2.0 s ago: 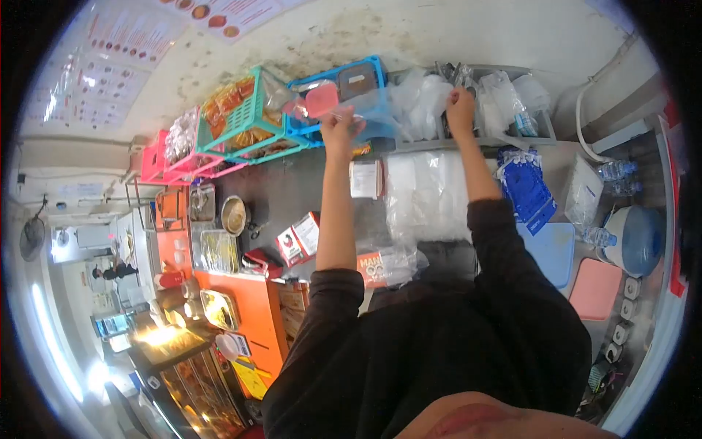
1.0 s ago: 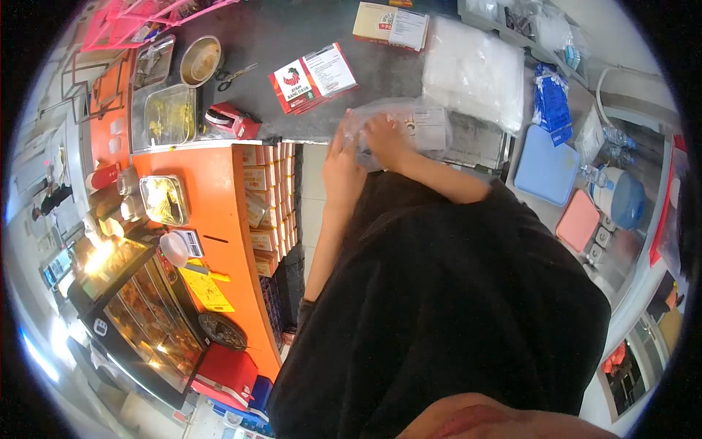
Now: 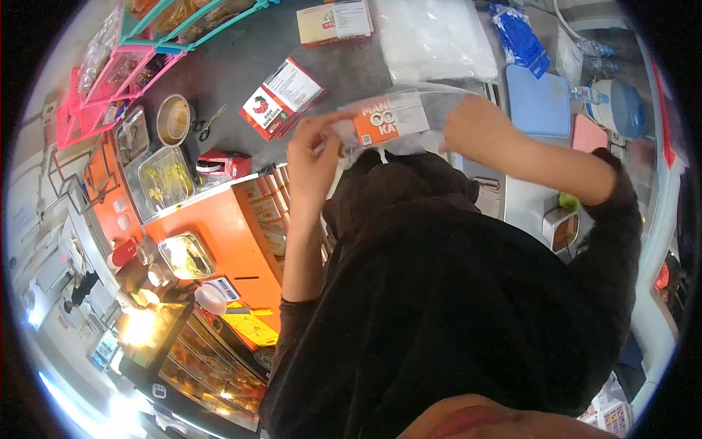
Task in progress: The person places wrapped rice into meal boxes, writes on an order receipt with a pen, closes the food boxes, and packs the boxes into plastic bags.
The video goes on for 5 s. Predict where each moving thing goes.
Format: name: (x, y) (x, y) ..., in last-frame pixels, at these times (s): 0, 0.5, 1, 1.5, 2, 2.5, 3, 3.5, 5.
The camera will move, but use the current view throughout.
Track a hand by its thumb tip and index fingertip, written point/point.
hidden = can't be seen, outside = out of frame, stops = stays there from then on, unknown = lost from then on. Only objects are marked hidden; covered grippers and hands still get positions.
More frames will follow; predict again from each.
orange meal box with receipt: (391, 120) (385, 119) (390, 116) (405, 118) (443, 48) (433, 41) (430, 42) (432, 49) (425, 32)
clear plastic carrier bag: (397, 123) (392, 148) (376, 122) (371, 123) (429, 43) (446, 60) (442, 65) (427, 59) (423, 54)
left hand: (338, 142)/(344, 112) (370, 129)/(346, 96) (393, 119)/(376, 92) (415, 125)/(408, 100) (475, 37)/(481, 21) (451, 31)/(451, 26) (450, 36)/(451, 30) (442, 31)/(441, 32) (439, 34)/(438, 26)
right hand: (462, 150)/(462, 142) (401, 130)/(406, 91) (374, 115)/(375, 104) (358, 57)/(334, 57) (441, 54)/(427, 55) outside outside outside (453, 26)/(466, 25)

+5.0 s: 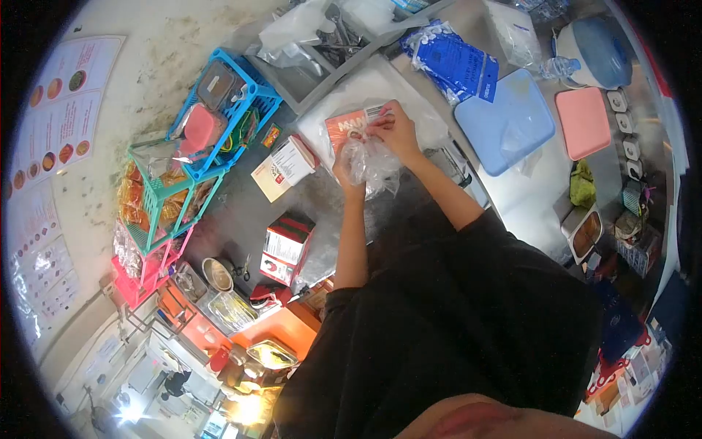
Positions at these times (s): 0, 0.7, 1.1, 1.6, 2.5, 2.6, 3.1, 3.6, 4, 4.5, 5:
orange meal box with receipt: (360, 127) (357, 126) (372, 123) (373, 121) (365, 121) (367, 124) (420, 121) (534, 206) (542, 212) stops
clear plastic carrier bag: (367, 156) (368, 156) (376, 152) (373, 149) (364, 151) (359, 157) (416, 144) (545, 210) (561, 207) stops
clear plastic carrier bag: hidden hidden hidden hidden hidden hidden hidden hidden hidden (367, 134) (428, 281)
left hand: (361, 151)/(356, 140) (362, 154)/(356, 141) (368, 150)/(360, 138) (353, 138)/(342, 126) (353, 156)/(332, 145) (354, 170)/(329, 162) (386, 184)/(371, 168) (390, 219)/(390, 211) (343, 229)/(344, 222) (388, 184)/(377, 162) (400, 223)/(384, 179)
right hand: (370, 128)/(383, 114) (361, 138)/(372, 125) (355, 129)/(352, 119) (359, 130)/(353, 111) (378, 145)/(369, 123) (376, 153)/(365, 130) (390, 155)/(398, 122) (551, 191)/(560, 186) (447, 154)/(438, 138) (372, 143)/(372, 139) (419, 282)/(414, 274)

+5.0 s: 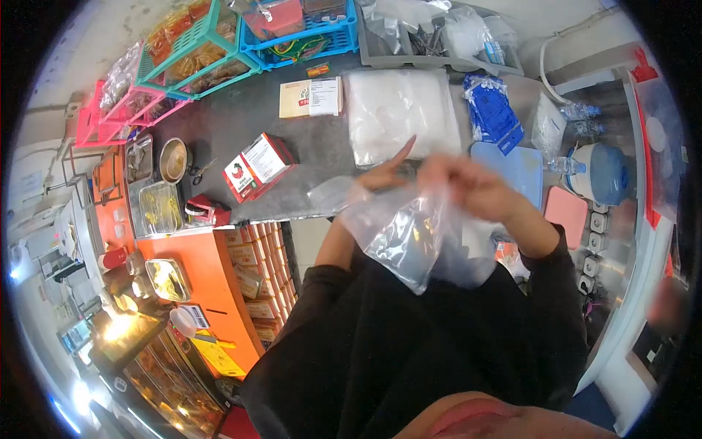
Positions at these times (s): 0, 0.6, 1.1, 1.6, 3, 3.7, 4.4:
clear plastic carrier bag: (417, 230) (411, 184) (359, 194) (350, 215) (326, 207) (313, 198) (287, 207)
left hand: (408, 177)/(411, 140) (358, 203)/(360, 199) (379, 188)/(377, 192) (321, 189)/(315, 179) (310, 220)/(290, 196) (298, 210)/(284, 196) (230, 176)/(231, 172)
right hand: (440, 195)/(438, 187) (506, 142)/(506, 142) (383, 195)/(387, 189) (391, 187)/(385, 175) (359, 194)/(364, 173) (338, 197)/(329, 173) (245, 148)/(261, 144)

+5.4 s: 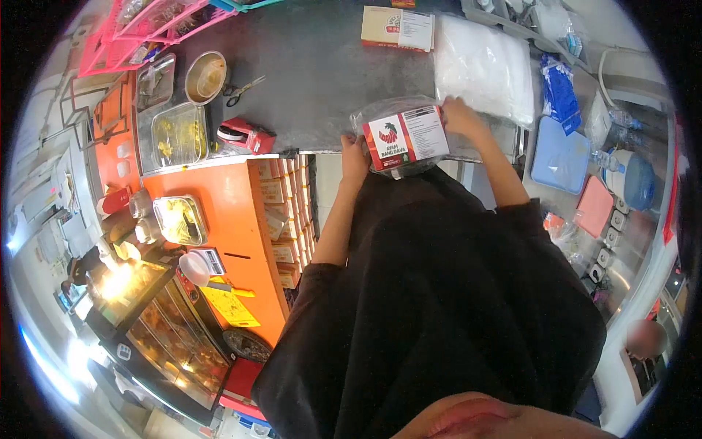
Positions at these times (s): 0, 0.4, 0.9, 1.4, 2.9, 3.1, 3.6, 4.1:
red and white meal box stack: (407, 138) (405, 135) (406, 138) (405, 137) (405, 137) (405, 137) (411, 137) (427, 122)
left hand: (365, 144)/(365, 137) (367, 145)/(362, 134) (359, 138)/(360, 130) (354, 139)/(359, 122) (352, 161)/(353, 147) (368, 160)/(363, 147) (354, 163)/(354, 151) (351, 135)/(344, 110)
right hand: (436, 113)/(440, 104) (438, 104)/(438, 101) (389, 151)/(370, 129) (388, 100)/(386, 104) (463, 129)/(461, 124) (446, 130)/(449, 119) (505, 126)/(489, 126) (486, 138)/(471, 149)

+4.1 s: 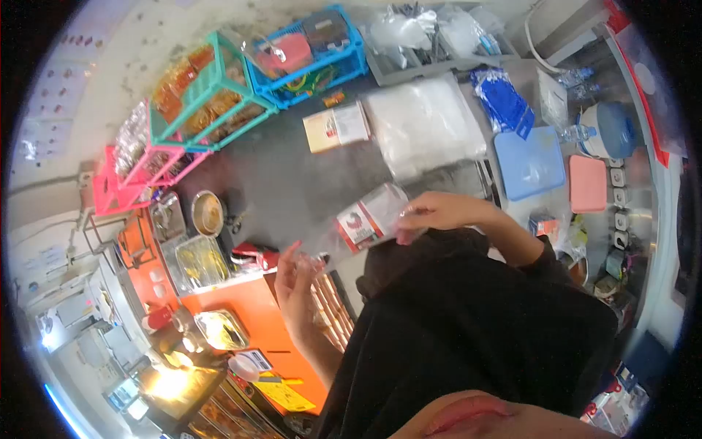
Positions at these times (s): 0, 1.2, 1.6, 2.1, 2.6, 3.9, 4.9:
red and white meal box stack: (372, 217) (371, 217) (371, 217) (371, 217) (365, 227) (371, 216) (354, 201)
clear plastic carrier bag: (360, 225) (385, 219) (385, 219) (363, 211) (368, 223) (366, 226) (347, 209)
thin clear plastic glove: hidden (397, 107) (410, 158) (330, 226) hidden hidden hidden
left hand: (306, 262)/(297, 244) (360, 122)/(355, 102) (355, 160)/(354, 157) (311, 269)/(306, 250) (316, 264)/(306, 239) (381, 236)/(377, 223) (349, 205)/(348, 205)
right hand: (404, 224)/(399, 236) (424, 97)/(411, 102) (447, 156)/(433, 123) (341, 257)/(337, 254) (412, 226)/(408, 208) (336, 264)/(331, 254) (385, 66)/(384, 67)

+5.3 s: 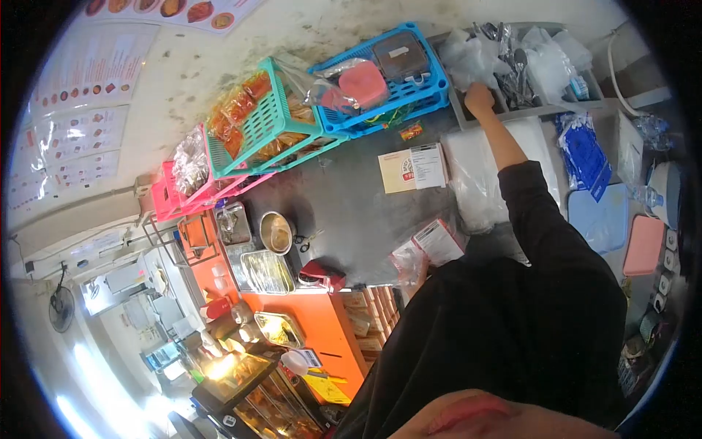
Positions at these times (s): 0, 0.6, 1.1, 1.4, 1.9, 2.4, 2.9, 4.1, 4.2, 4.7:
red and white meal box stack: (428, 249) (426, 240) (426, 241) (425, 242) (426, 234) stops
red cable tie: hidden (483, 99) (489, 85) (487, 66) (430, 267) (425, 267) (420, 266) (415, 252) stops
left hand: (424, 257)/(424, 257) (425, 257)/(423, 256) (426, 263)/(422, 263) (426, 265)/(421, 262) (419, 254)/(417, 258) (429, 266)/(417, 263) (413, 268)/(411, 261) stops
right hand: (470, 94)/(471, 92) (479, 90)/(479, 89) (484, 80)/(483, 76) (484, 68)/(481, 64) (438, 272)/(429, 270) (422, 265)/(427, 258) (427, 268)/(429, 261) (423, 261)/(426, 256) stops

